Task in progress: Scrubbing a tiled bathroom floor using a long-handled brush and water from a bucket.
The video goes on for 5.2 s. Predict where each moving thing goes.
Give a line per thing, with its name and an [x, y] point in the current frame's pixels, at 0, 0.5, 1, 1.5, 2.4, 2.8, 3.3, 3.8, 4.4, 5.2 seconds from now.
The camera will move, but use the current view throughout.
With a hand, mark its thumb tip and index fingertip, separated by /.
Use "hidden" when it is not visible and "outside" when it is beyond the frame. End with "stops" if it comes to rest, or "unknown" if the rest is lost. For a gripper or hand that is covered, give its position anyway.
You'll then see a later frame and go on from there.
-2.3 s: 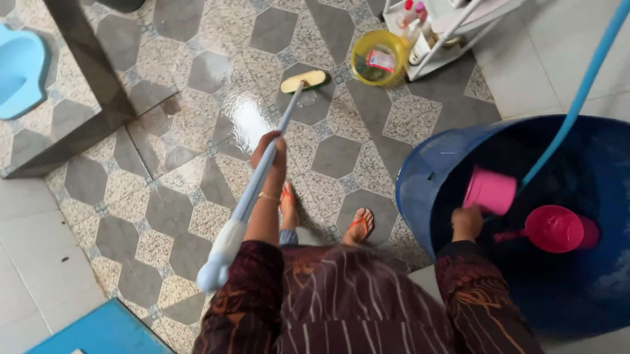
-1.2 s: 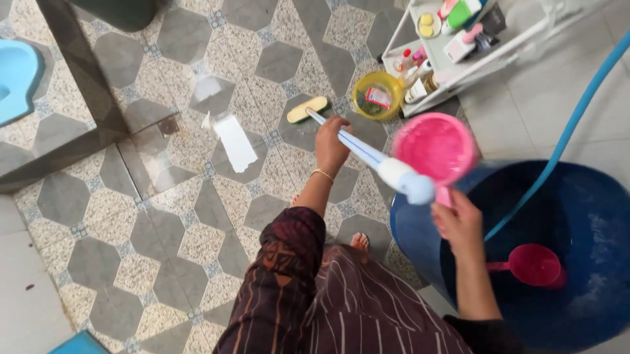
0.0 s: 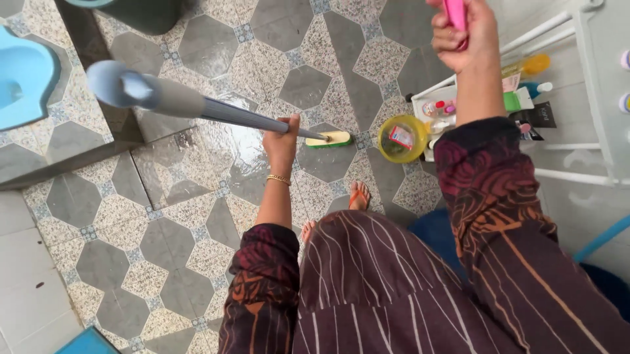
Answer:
long-handled blue scrub brush: [251, 119] [280, 134] [292, 199] [253, 259] [179, 185] [40, 212] [209, 74] [20, 64] [10, 11] outside
pink water dipper: [455, 12] [492, 189] [508, 332] outside hidden hidden hidden hidden hidden hidden
left hand: [297, 115]/[297, 124] [316, 140]/[313, 140] [314, 194]/[311, 182] [260, 288]/[255, 272] [112, 242]/[112, 246] outside [134, 96]/[134, 89] outside outside outside
right hand: outside/[433, 3] [464, 209]/[475, 212] [501, 277]/[527, 292] [276, 231]/[271, 216] [207, 161]/[217, 162] [85, 186]/[112, 190] [240, 75]/[249, 72] [76, 89]/[94, 90] [86, 42]/[103, 43] [158, 2]/outside

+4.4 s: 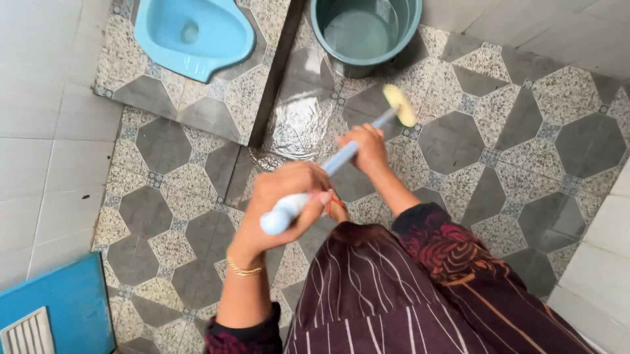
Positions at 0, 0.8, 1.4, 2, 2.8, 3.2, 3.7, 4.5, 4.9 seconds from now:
long-handled blue scrub brush: [343, 157] [299, 86] [313, 77] [313, 92] [330, 91] [309, 99] [330, 80] [247, 44] [226, 82]
grey-green bucket: [365, 27] [365, 27] [361, 46] [398, 59] [466, 127] [470, 113] stops
left hand: [330, 192]/[319, 208] [289, 78]/[297, 101] [293, 80]/[299, 100] [303, 90]/[309, 111] [323, 75]/[325, 83] [320, 73]/[327, 82] [276, 77]/[275, 79] [160, 35]/[184, 57] [128, 77]/[156, 113]
right hand: [335, 140]/[346, 149] [385, 92]/[382, 71] [388, 76]/[383, 71] [426, 100]/[425, 100] [487, 174]/[485, 171] [376, 120]/[374, 93] [366, 85]/[363, 75] [263, 51]/[273, 57] [248, 92]/[257, 94]

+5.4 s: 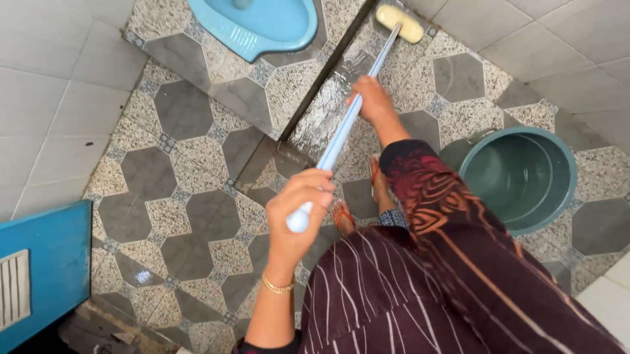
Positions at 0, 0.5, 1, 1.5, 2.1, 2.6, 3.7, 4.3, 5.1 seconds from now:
long-handled blue scrub brush: [346, 126] [368, 173] [451, 100] [446, 83] [453, 109] [492, 126] [327, 143] [398, 175] [355, 291]
left hand: [320, 195]/[326, 203] outside [506, 194]/[466, 191] [467, 157]/[438, 158] [481, 174]/[446, 174] [453, 110]/[461, 120] [311, 215]/[318, 228] [401, 258]/[384, 266] outside
right hand: [343, 98]/[350, 98] [338, 137]/[345, 144] [426, 70]/[423, 77] [427, 58]/[425, 72] [441, 79]/[448, 79] [485, 115]/[502, 117] [322, 118]/[333, 121] [390, 132]/[402, 138] [345, 224]/[353, 223]

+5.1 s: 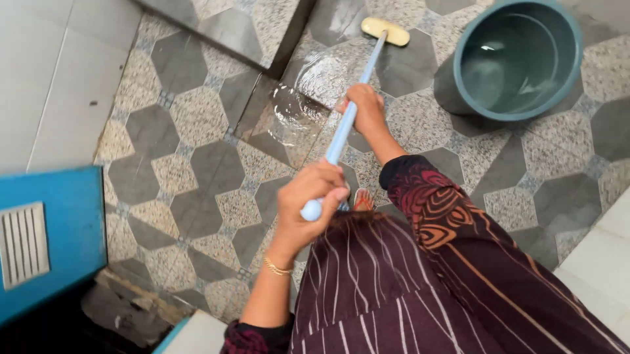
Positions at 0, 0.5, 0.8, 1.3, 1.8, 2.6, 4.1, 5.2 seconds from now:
long-handled blue scrub brush: [345, 128] [268, 203] [244, 202] [87, 321] [90, 240] outside outside [105, 181]
left hand: [343, 185]/[337, 200] [234, 302]/[232, 318] [187, 294]/[194, 309] outside outside/[12, 333] outside outside outside
right hand: [336, 108]/[345, 105] [271, 160]/[284, 167] [256, 165]/[272, 165] [123, 278]/[144, 270] [123, 202]/[141, 199] [63, 158]/[86, 160] [81, 179]/[94, 195] [167, 153]/[175, 160]

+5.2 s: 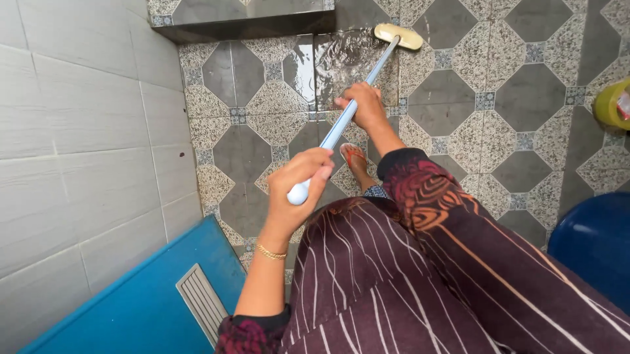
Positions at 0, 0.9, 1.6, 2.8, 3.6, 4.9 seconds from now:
long-handled blue scrub brush: [341, 124] [356, 173] [342, 177] [461, 217] [438, 232] [319, 187]
left hand: [324, 170]/[329, 182] [387, 249]/[360, 265] [380, 260]/[364, 278] [519, 314]/[484, 312] [528, 347]/[498, 350] [328, 264]/[329, 278]
right hand: [335, 104]/[345, 108] [336, 146]/[356, 159] [319, 148]/[331, 155] [435, 168]/[438, 187] [393, 184]/[400, 190] [308, 148]/[317, 154]

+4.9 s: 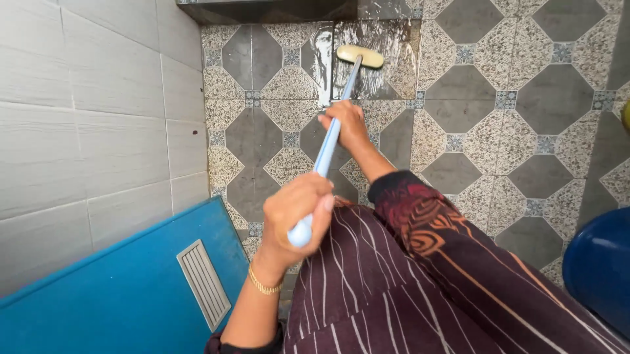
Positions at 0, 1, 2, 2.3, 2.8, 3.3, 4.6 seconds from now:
long-handled blue scrub brush: [329, 146] [371, 8] [414, 4] [417, 25] [236, 6] [36, 10] [101, 66]
left hand: [332, 196]/[332, 216] [374, 15]/[376, 31] outside/[429, 14] [444, 3]/[424, 32] outside outside [205, 105]/[191, 105]
right hand: [320, 118]/[329, 125] [359, 5]/[367, 7] [394, 4]/[401, 15] [398, 28]/[408, 32] [268, 30]/[279, 21] [274, 82]/[287, 69] [336, 103]/[345, 98]

